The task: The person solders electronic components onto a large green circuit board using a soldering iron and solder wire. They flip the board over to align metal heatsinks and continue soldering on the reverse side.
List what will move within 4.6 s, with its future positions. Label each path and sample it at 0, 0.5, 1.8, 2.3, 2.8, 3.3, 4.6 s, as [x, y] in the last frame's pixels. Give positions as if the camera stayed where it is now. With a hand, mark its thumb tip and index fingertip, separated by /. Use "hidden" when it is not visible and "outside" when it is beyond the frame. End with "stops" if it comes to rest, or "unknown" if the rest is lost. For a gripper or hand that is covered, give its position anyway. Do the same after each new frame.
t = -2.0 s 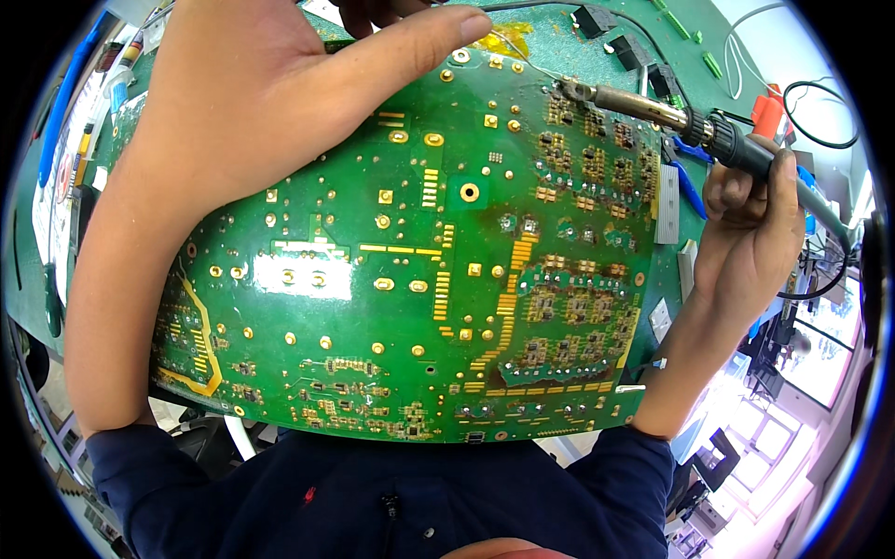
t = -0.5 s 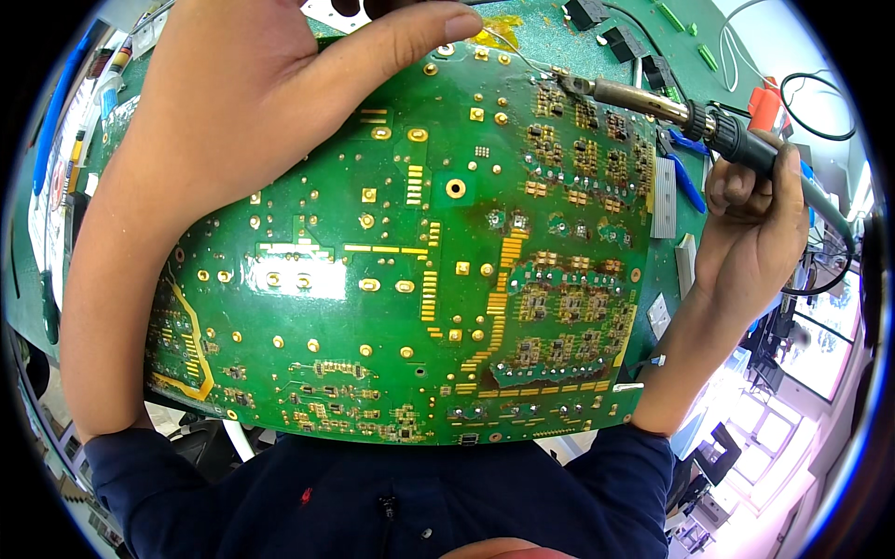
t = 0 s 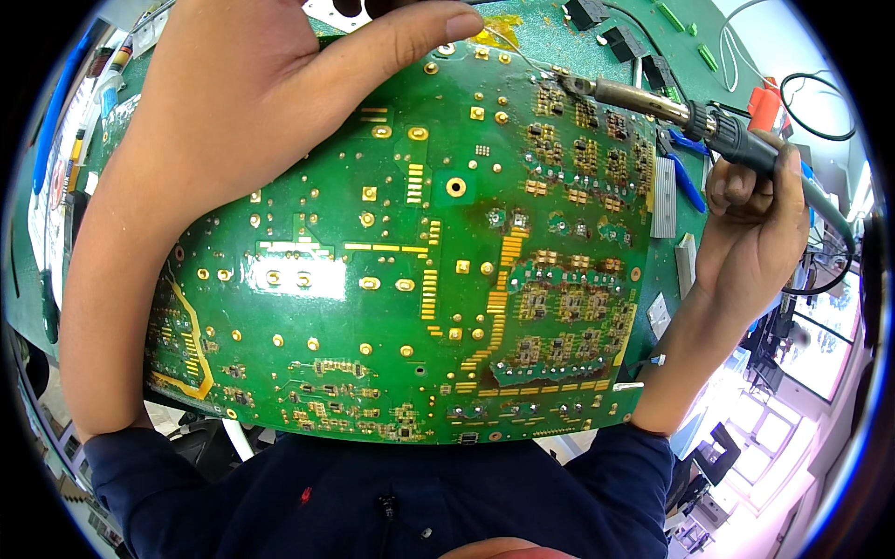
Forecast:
right hand: [800, 159]/[752, 122] [798, 156]/[750, 122] [803, 164]/[755, 128] [803, 166]/[754, 127] [807, 177]/[761, 132] stops

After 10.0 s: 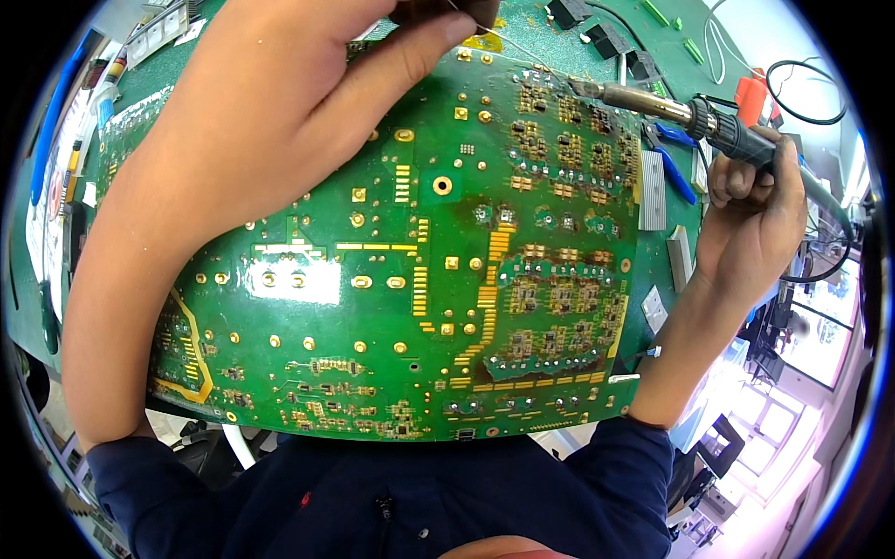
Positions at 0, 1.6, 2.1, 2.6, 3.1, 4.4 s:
thin silver solder wire: [508, 42] [511, 50] [525, 45] [524, 48] stops
left hand: [440, 37]/[456, 16] [450, 44]/[475, 18] [456, 39]/[488, 15] [466, 39]/[501, 18] [460, 43]/[490, 20] [471, 41]/[500, 17]

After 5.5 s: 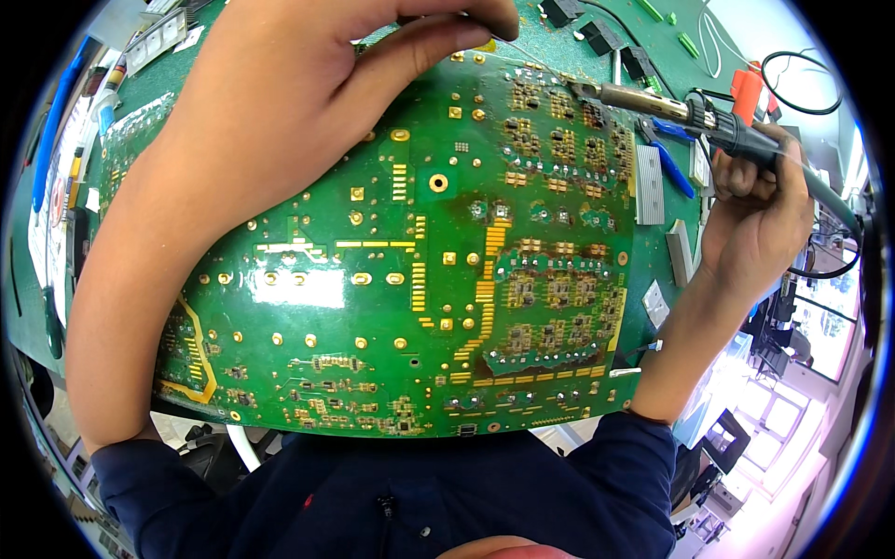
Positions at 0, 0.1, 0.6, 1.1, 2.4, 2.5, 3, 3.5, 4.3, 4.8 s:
soldering iron with black handle: [708, 120] [706, 120] [706, 117] [712, 116] [697, 87] [688, 82] [686, 88] [697, 97] stops
thin silver solder wire: [523, 53] [522, 53] [523, 50] [516, 34] [458, 21] outside [491, 26] [498, 25] [511, 39] [517, 41]
left hand: [462, 47]/[497, 25] [461, 45]/[496, 23] [456, 45]/[490, 24] [454, 15]/outside outside outside [447, 13]/[462, 0] [433, 8]/outside [428, 13]/[435, 8] [454, 13]/[463, 6]
right hand: [795, 147]/[753, 113] [794, 144]/[752, 113] [790, 140]/[749, 112] [788, 138]/[748, 116] [736, 84]/[706, 94] [739, 86]/[708, 86] [746, 94]/[733, 76] [766, 108]/[734, 109] [768, 113]/[732, 103] unknown

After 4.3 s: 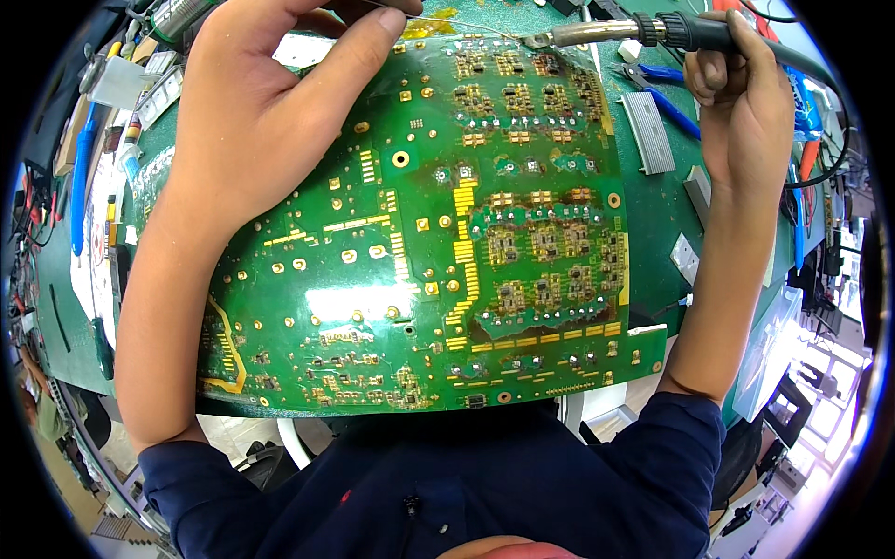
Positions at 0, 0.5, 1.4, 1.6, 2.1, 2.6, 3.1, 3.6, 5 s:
thin silver solder wire: [447, 21] [446, 21] [445, 25] [445, 26] [446, 25] [445, 25] [472, 21] stops
left hand: [365, 23]/[373, 16] [382, 16]/[389, 7] [391, 27]/[404, 14] [393, 27]/[406, 14] [386, 23]/[399, 11] [389, 25]/[402, 13] [398, 21]/[414, 10] [387, 22]/[405, 12] [410, 21]/[422, 12]

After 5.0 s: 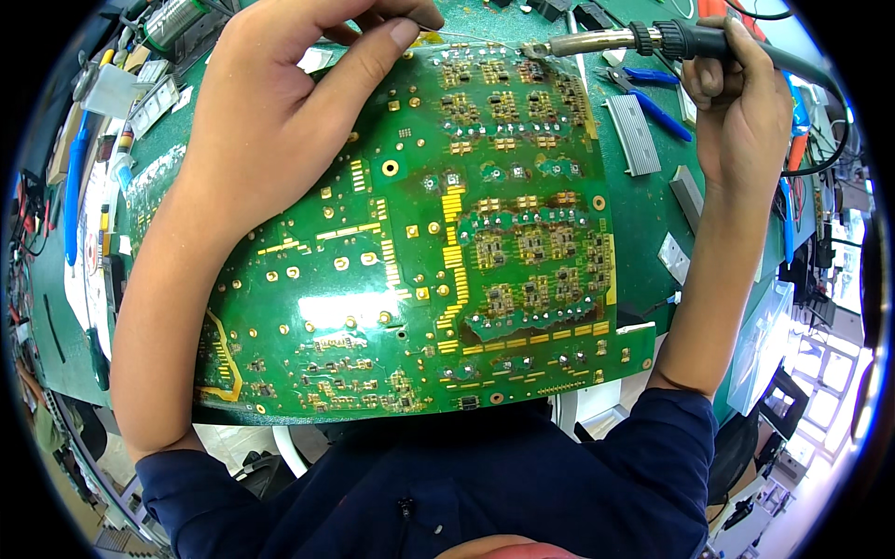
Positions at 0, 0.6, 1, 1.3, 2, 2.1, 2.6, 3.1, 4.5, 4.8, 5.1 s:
right hand: [739, 32]/[713, 57] [743, 33]/[717, 57] [738, 31]/[712, 56] [739, 32]/[714, 58] [746, 26]/[711, 30] [745, 26]/[712, 31] [747, 37]/[710, 27] [751, 38]/[711, 25] [739, 30]/[720, 62] [742, 34]/[722, 63] [745, 36]/[706, 25]

